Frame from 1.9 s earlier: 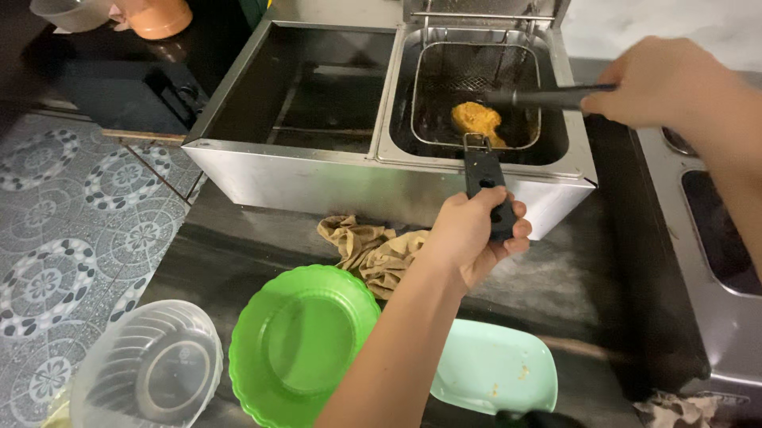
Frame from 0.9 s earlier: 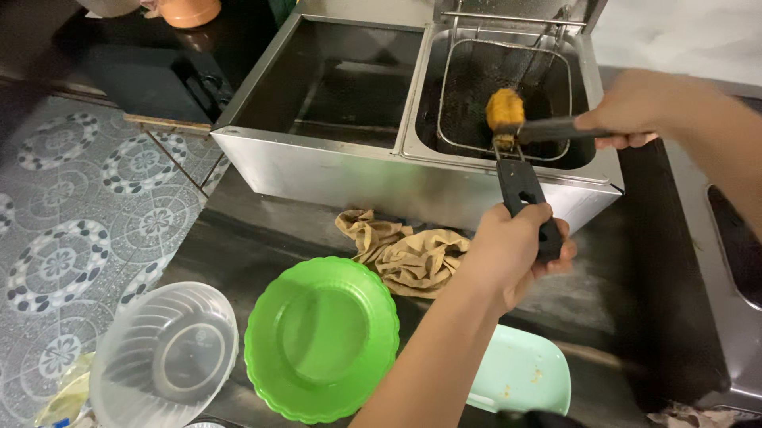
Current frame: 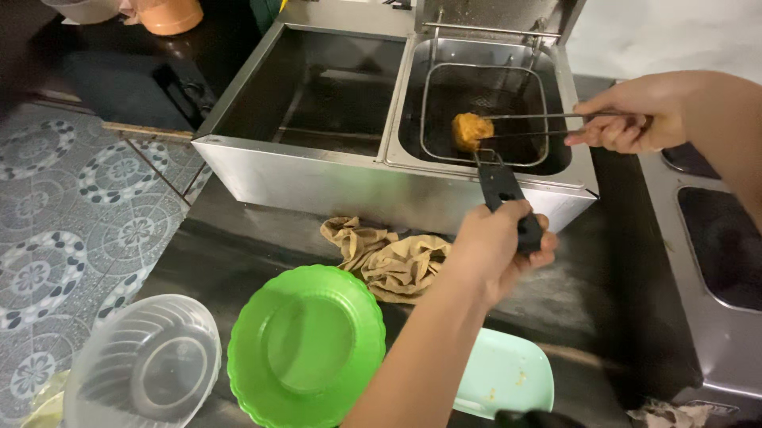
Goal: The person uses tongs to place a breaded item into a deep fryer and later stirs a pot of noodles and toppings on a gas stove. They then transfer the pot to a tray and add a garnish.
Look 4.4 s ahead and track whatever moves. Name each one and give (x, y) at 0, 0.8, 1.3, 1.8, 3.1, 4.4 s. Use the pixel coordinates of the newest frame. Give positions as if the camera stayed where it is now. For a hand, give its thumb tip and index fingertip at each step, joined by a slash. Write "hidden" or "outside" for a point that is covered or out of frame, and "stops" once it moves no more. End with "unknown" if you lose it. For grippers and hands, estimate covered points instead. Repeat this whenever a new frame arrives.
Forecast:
metal tongs: (555, 124) (552, 124) (566, 133) (568, 151) (586, 212) (581, 144)
golden breaded food piece: (472, 130) (491, 142) stops
left hand: (526, 204)/(529, 214) (513, 194)/(517, 206) (503, 186)/(509, 203) (506, 199)/(517, 218) outside (354, 191)/(316, 165)
right hand: (574, 110)/(572, 146) (578, 127)/(619, 129) (599, 155)/(609, 174) (590, 174)/(604, 166) (588, 264)/(612, 243) (597, 186)/(613, 167)

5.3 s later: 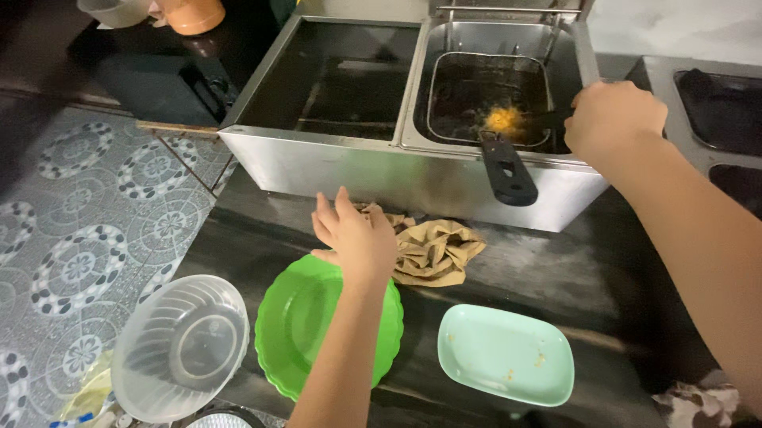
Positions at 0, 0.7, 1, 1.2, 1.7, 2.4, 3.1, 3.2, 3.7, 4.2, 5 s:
metal tongs: (548, 119) (554, 104) (576, 106) (572, 121) (568, 130) (588, 145) (585, 159) (584, 160) (580, 159) (581, 163) (578, 170)
left hand: (374, 210)/(342, 192) (404, 228)/(376, 209) (413, 227)/(388, 211) (412, 226)/(387, 207) (387, 209)/(359, 189) (395, 227)/(368, 207) (384, 231)/(358, 211) (384, 230)/(359, 211) (387, 225)/(361, 207) (388, 228)/(363, 209) (383, 236)/(361, 219)
right hand: (573, 127)/(584, 121) (586, 119)/(591, 105) (602, 128)/(617, 112) (600, 145)/(610, 133) (599, 159)/(609, 146) (616, 177)/(624, 170) (611, 197)/(617, 187) (611, 197)/(620, 188) (606, 197)/(614, 189) (606, 201)/(612, 196) (603, 209)/(610, 202)

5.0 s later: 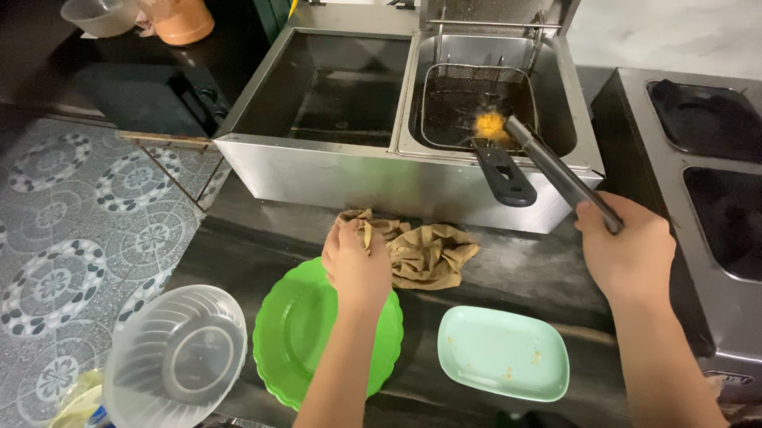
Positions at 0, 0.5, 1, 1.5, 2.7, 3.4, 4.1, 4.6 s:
metal tongs: (561, 171) (554, 179) (548, 181) (549, 182) (549, 182) (550, 183) (548, 180) (560, 142)
left hand: (378, 239)/(356, 223) (382, 244)/(359, 224) (383, 245)/(357, 225) (383, 246)/(358, 227) (387, 247)/(364, 228) (387, 248)/(363, 230) (383, 220)/(351, 202) (394, 176)/(343, 145)
right hand: (586, 207)/(591, 200) (567, 225)/(567, 235) (557, 233)/(568, 241) (557, 233)/(570, 235) (557, 234)/(567, 237) (556, 235)/(564, 245) (556, 236)/(566, 255) (575, 186)/(596, 177)

